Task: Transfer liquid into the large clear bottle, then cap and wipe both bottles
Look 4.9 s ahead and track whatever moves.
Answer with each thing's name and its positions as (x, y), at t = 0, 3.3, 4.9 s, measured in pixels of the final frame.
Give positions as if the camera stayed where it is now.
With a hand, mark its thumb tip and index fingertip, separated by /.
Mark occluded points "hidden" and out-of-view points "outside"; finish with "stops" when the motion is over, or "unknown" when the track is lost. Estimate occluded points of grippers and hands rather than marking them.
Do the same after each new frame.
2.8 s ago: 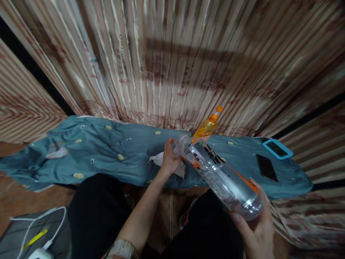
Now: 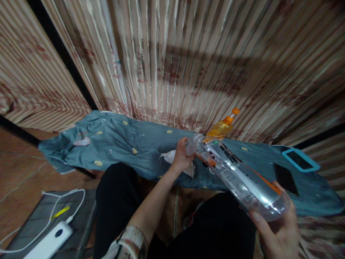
left hand: (196, 154)/(189, 140) (197, 156)/(185, 133) (198, 142)/(204, 134)

